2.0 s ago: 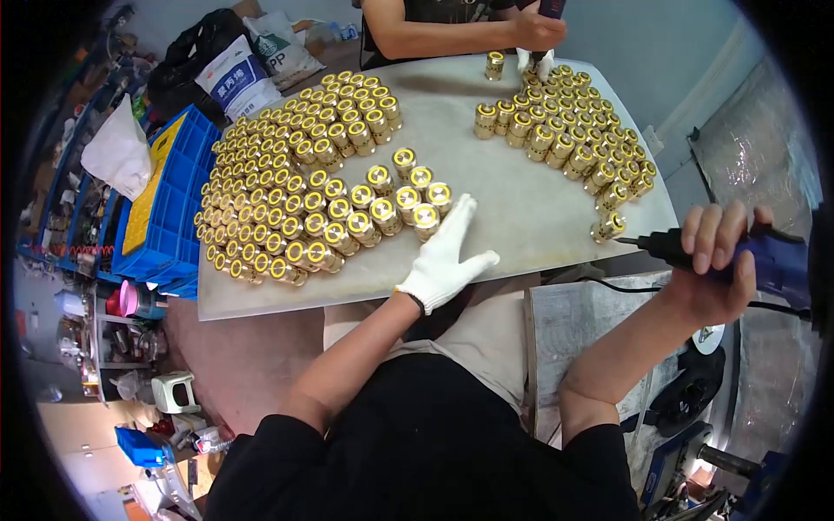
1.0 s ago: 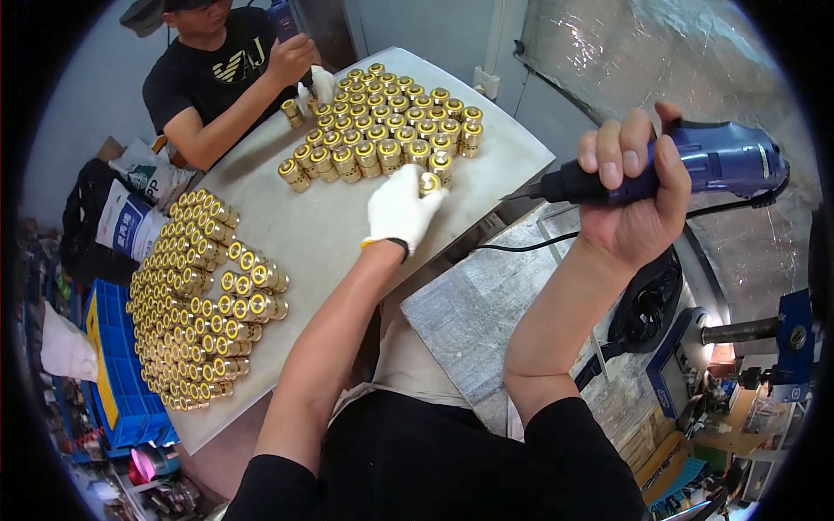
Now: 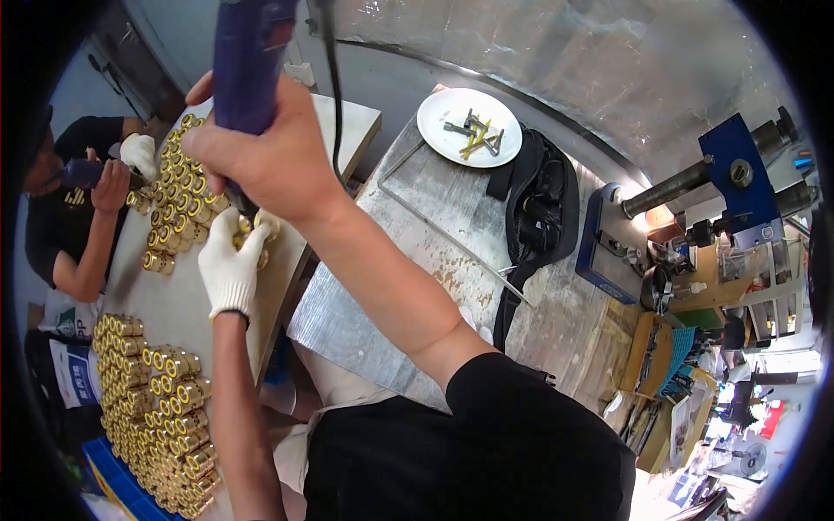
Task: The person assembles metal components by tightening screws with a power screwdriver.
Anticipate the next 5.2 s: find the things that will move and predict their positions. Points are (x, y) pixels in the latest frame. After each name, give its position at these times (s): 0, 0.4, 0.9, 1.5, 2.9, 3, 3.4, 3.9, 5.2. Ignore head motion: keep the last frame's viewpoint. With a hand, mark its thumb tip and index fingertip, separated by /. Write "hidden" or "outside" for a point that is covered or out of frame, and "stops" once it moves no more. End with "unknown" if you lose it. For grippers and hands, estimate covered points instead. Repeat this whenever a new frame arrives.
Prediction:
purple power screwdriver: (248, 78) (194, 161) (177, 193) (168, 210) (172, 212) (171, 213) (167, 215) (166, 219) (158, 236)
brass cylinder: (266, 228) (238, 285) (237, 284) (240, 281) (232, 286) (231, 286) (237, 283) (236, 283) (227, 297)
brass cylinder: (245, 237) (232, 299) hidden hidden hidden hidden hidden hidden (231, 307)
left hand: (261, 227)/(239, 218) (249, 290)/(228, 278) (254, 286)/(239, 274) (252, 280)/(244, 278) (249, 281)/(234, 263) (249, 282)/(232, 262) (254, 283)/(242, 270) (254, 280)/(242, 273) (244, 308)/(231, 290)
right hand: (182, 153)/(195, 110) (162, 232)/(157, 190) (165, 254)/(154, 224) (165, 274)/(156, 246) (171, 269)/(154, 240) (172, 271)/(155, 241) (172, 278)/(155, 250) (173, 284)/(159, 257) (159, 295)/(138, 262)

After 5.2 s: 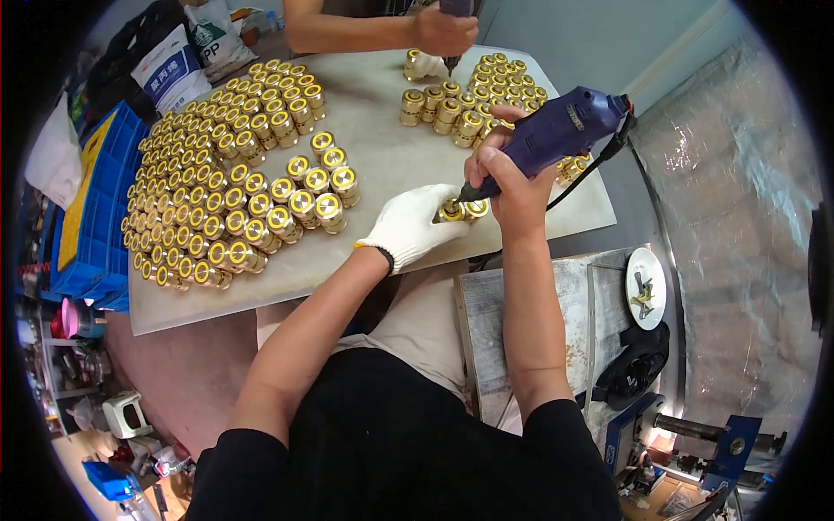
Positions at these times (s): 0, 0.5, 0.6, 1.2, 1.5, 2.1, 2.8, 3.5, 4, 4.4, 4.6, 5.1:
purple power screwdriver: (547, 138) (542, 132) (545, 134) (543, 135) (536, 135) (522, 137) (659, 213) (671, 221) (581, 164) (417, 182) (401, 186) (413, 197)
L-shaped metal rod: hidden hidden hidden hidden hidden hidden hidden hidden hidden (596, 308) (596, 308) (640, 283)
brass cylinder: (477, 208) (477, 208) (477, 208) (477, 208) (477, 208) (477, 208) (476, 209) (394, 193) (374, 181) stops
brass cylinder: (451, 211) (450, 207) (446, 208) (450, 210) (450, 210) (450, 210) (411, 210) (368, 212) (358, 204) stops
left hand: (466, 227)/(457, 201) (470, 220)/(460, 201) (466, 216)/(457, 200) (467, 228)/(451, 204) (467, 226)/(446, 208) (466, 226)/(448, 206) (480, 222)/(479, 192) (447, 256)/(439, 203) (451, 241)/(434, 199) (434, 246)/(426, 220) (409, 245)/(402, 231) (413, 253)/(405, 243)
right hand: (483, 151)/(492, 111) (473, 151)/(482, 117) (474, 152)/(482, 118) (471, 155)/(480, 125) (464, 158)/(478, 130) (451, 164)/(463, 145) (615, 207)/(633, 134) (655, 226)/(665, 148) (533, 173)/(524, 149) (450, 272)/(459, 232) (583, 348)/(589, 344) (616, 350)/(624, 344)

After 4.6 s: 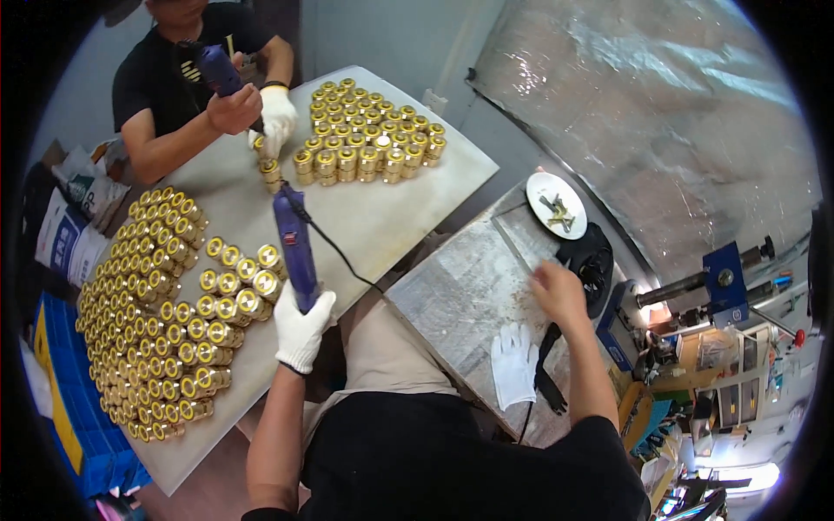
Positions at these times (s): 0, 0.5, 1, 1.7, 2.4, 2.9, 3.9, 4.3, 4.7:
purple power screwdriver: (296, 250) (311, 253) (315, 252) (320, 255) (331, 259) (344, 265) (355, 275) (432, 251) (568, 145)
L-shaped metal rod: (515, 250) (543, 208) (470, 171) (458, 177) (452, 201) (431, 230) (462, 195) (474, 208) (474, 208)
bunch of brass cylinders: (396, 152) (396, 152) (396, 152) (403, 153) (392, 169) (374, 188) (364, 200) stops
left hand: (329, 294)/(318, 286) (336, 299)/(326, 294) (338, 300)/(326, 295) (339, 302)/(327, 297) (345, 306)/(331, 301) (352, 312)/(334, 297) (356, 319)/(337, 299) (417, 309)/(395, 280) (401, 265)/(353, 229)
right hand: (529, 289)/(533, 282) (559, 272)/(563, 263) (472, 188)/(475, 174) (462, 202)/(462, 182) (453, 230)/(457, 208) (425, 265)/(435, 237) (489, 245)/(487, 231) (405, 287)/(391, 247) (604, 146)/(564, 91)

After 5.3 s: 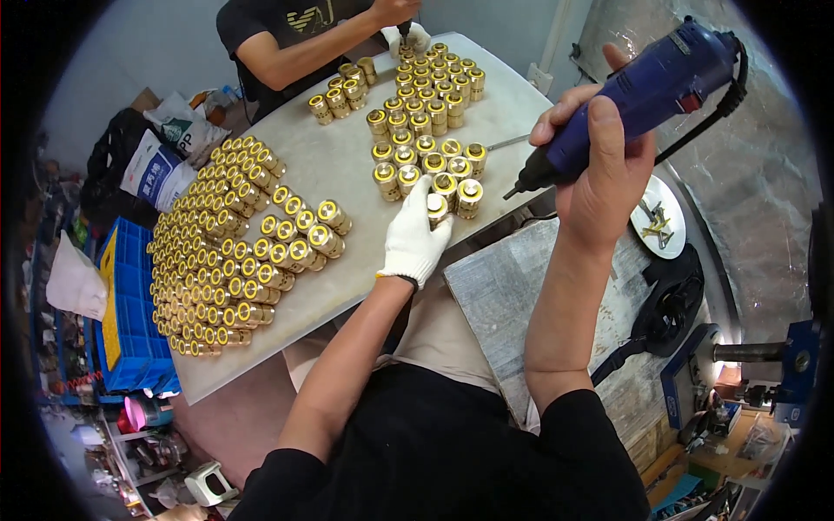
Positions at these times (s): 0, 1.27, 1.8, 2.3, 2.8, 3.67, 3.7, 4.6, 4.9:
purple power screwdriver: (625, 111) (507, 98) (445, 105) (442, 110) (421, 116) (424, 124) (425, 123) (411, 129) (399, 132)
brass cylinder: (437, 208) (408, 214) (410, 215) (411, 216) (414, 215) (411, 217) (411, 218) (404, 222) (404, 222)
left hand: (450, 217)/(423, 179) (422, 218)/(411, 199) (430, 223)/(418, 201) (431, 225)/(419, 205) (430, 222)/(414, 211) (429, 226)/(413, 203) (429, 228)/(413, 202) (415, 239)/(399, 214) (417, 235)/(396, 220)
right hand: (599, 100)/(607, 53) (453, 114)/(459, 76) (399, 131)/(405, 101) (396, 141)/(396, 111) (376, 163)/(382, 133) (380, 174)/(371, 132) (381, 172)/(372, 131) (359, 178)/(358, 141) (352, 183)/(352, 150)

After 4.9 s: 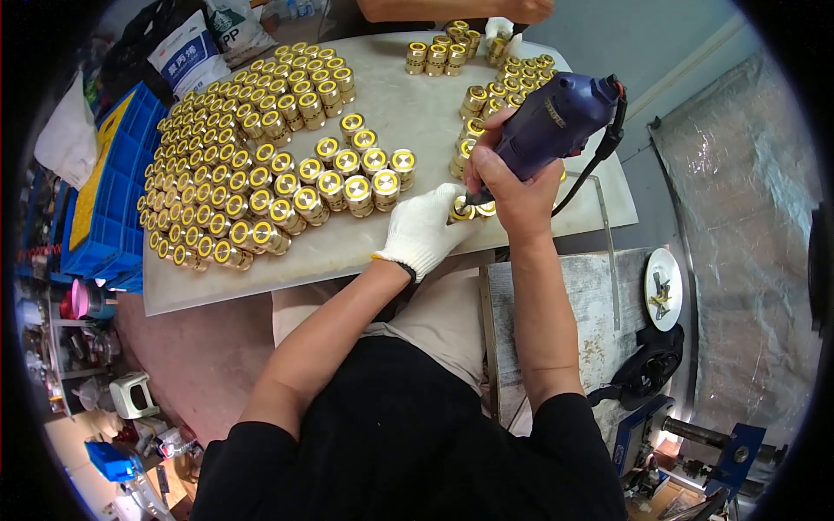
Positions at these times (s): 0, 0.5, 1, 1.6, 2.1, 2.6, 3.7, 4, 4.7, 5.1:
purple power screwdriver: (545, 130) (533, 130) (528, 125) (698, 227) (712, 234) (715, 220) (658, 157) (631, 142) (568, 108) (555, 104)
brass cylinder: (486, 207) (486, 207) (486, 207) (472, 192) (415, 137) stops
brass cylinder: (461, 208) (461, 208) (464, 210) (456, 212) (401, 162) stops
brass cylinder: (469, 155) (469, 155) (469, 155) (469, 155) (469, 155) (467, 160) (456, 195) hidden hidden hidden
brass cylinder: (505, 172) (505, 172) (505, 172) (505, 172) (505, 172) (505, 172) (505, 172) (493, 191) (485, 181) (485, 182)
left hand: (476, 222)/(458, 199) (477, 221)/(456, 198) (473, 227)/(453, 201) (502, 282)/(491, 211) (466, 184)/(427, 143) (474, 106)/(463, 118) (461, 208)/(452, 154) (477, 219)/(476, 167) (487, 197)/(480, 165) (487, 199)/(474, 175)
right hand: (474, 151)/(486, 119) (465, 154)/(477, 122) (467, 148)/(477, 129) (707, 218)/(715, 159) (709, 227)/(719, 166) (701, 213)/(701, 154) (619, 147)/(613, 110) (584, 131)/(585, 98) (522, 112)/(521, 85) (500, 120)/(508, 96)

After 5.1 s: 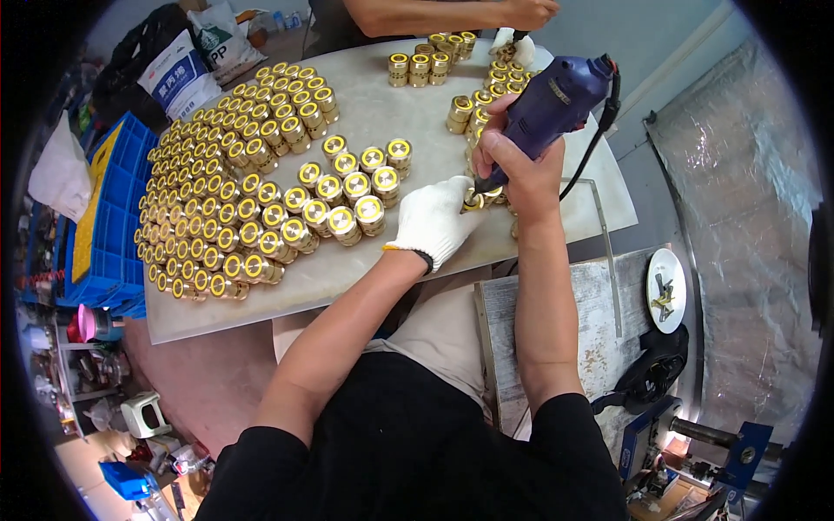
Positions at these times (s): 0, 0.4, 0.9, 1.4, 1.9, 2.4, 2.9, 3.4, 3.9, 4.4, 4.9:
purple power screwdriver: (541, 115) (536, 115) (541, 119) (528, 121) (527, 119) (510, 129) (530, 127) (532, 125) (530, 119) (524, 118) (512, 122)
left hand: (478, 214)/(464, 190) (478, 214)/(465, 190) (483, 211)/(459, 197) (461, 227)/(449, 188) (459, 228)/(442, 192) (464, 224)/(445, 202) stops
right hand: (482, 137)/(490, 110) (476, 141)/(487, 113) (483, 143)/(489, 112) (465, 148)/(466, 100) (461, 145)/(465, 105) (440, 172)/(447, 132) (459, 158)/(466, 116) (463, 153)/(467, 113) (467, 139)/(473, 106) (457, 145)/(465, 111) (449, 156)/(459, 135)

